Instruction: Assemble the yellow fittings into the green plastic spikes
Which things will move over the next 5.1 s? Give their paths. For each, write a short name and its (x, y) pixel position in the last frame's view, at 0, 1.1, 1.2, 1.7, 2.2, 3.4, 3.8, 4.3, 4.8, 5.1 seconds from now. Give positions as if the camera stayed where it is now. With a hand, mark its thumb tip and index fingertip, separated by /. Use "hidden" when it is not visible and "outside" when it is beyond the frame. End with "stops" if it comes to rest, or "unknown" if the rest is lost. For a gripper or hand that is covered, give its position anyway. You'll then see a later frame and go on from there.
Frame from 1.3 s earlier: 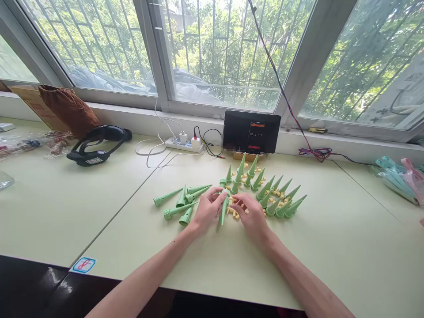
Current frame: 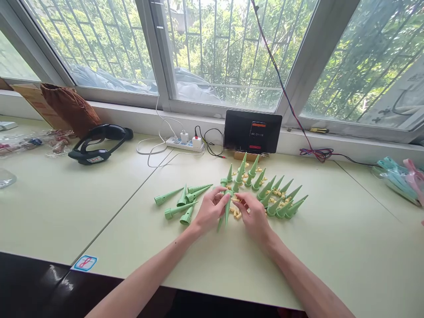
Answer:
right hand: (237, 202)/(233, 197) (238, 200)/(233, 202) (237, 200)/(231, 197) (235, 203)/(233, 207) (237, 201)/(237, 209) (238, 201)/(231, 198) (239, 201)/(233, 199) (238, 200)/(235, 203) (239, 200)/(238, 210) (240, 200)/(241, 214)

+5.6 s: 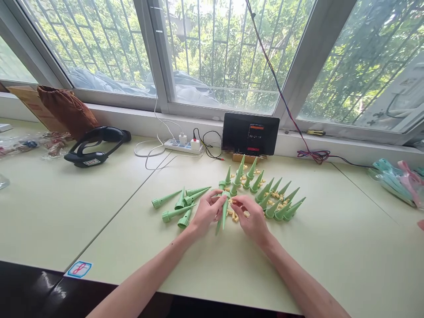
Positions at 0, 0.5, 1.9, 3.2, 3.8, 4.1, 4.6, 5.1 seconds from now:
right hand: (235, 205)/(230, 203) (234, 204)/(234, 210) (235, 203)/(230, 203) (232, 202)/(239, 213) stops

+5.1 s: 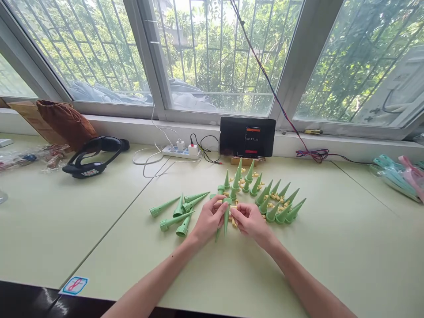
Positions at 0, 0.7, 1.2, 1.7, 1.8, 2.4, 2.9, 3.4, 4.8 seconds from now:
green plastic spike: (227, 216) (222, 217) (235, 204) (233, 206) (233, 206) (228, 211) (229, 211) (228, 216) (224, 226)
green plastic spike: (217, 232) (217, 232) (217, 232) (221, 224) (220, 220) (214, 211) (211, 213) hidden hidden
small yellow fitting: (233, 208) (232, 207) (243, 196) (241, 199) (240, 199) (236, 204) (235, 204) (233, 209) hidden
left hand: (231, 202)/(229, 202) (230, 203)/(232, 203) (224, 205)/(223, 201) (225, 208)/(225, 208) (223, 204)/(224, 204) (212, 195)/(212, 195) (211, 195)/(211, 195) (218, 197)/(218, 199) (227, 207)/(230, 209)
right hand: (229, 207)/(238, 219) (232, 206)/(232, 218) (244, 197)/(246, 211) (242, 198)/(242, 212) (242, 199)/(242, 211) (237, 202)/(241, 216) (236, 202)/(240, 215) (233, 206)/(238, 221) (241, 205)/(236, 200)

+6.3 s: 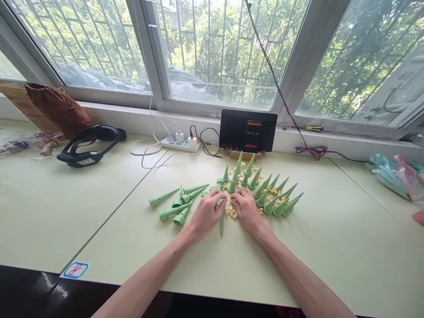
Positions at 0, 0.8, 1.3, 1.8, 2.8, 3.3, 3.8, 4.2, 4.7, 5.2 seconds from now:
right hand: (233, 199)/(229, 201) (233, 201)/(229, 201) (241, 195)/(237, 194) (241, 193)/(237, 194) (233, 202)/(230, 201) (231, 202)/(228, 202) (230, 202)/(227, 203) (230, 201)/(227, 202) (231, 200)/(235, 213) (228, 203)/(229, 203)

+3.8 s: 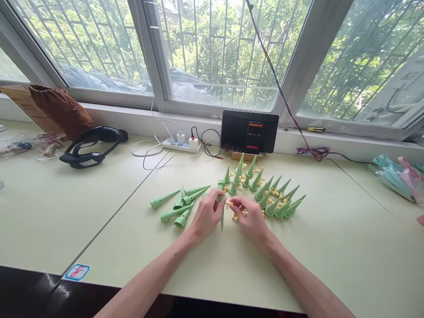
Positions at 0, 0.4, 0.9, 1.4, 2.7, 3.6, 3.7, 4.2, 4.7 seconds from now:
right hand: (232, 204)/(229, 204) (232, 203)/(229, 203) (232, 201)/(236, 215) (230, 205)/(230, 205) (232, 203)/(234, 214) (232, 202)/(231, 202) (231, 205)/(230, 201) (232, 203)/(229, 200) (233, 202)/(232, 211)

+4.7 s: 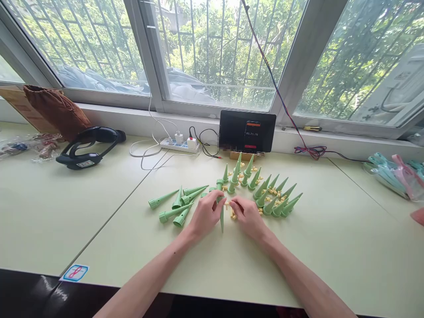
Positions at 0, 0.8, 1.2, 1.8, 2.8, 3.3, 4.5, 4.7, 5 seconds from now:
left hand: (224, 199)/(225, 200) (225, 200)/(226, 199) (229, 210)/(233, 200) (228, 207)/(231, 203) (228, 207)/(232, 201) (229, 209)/(232, 200) stops
right hand: (231, 201)/(231, 210) (230, 203)/(228, 206) (231, 201)/(232, 210) (230, 201)/(228, 203) (232, 201)/(231, 207) (232, 200)/(236, 213) (233, 201)/(234, 211) (233, 201)/(238, 213) (233, 201)/(240, 213)

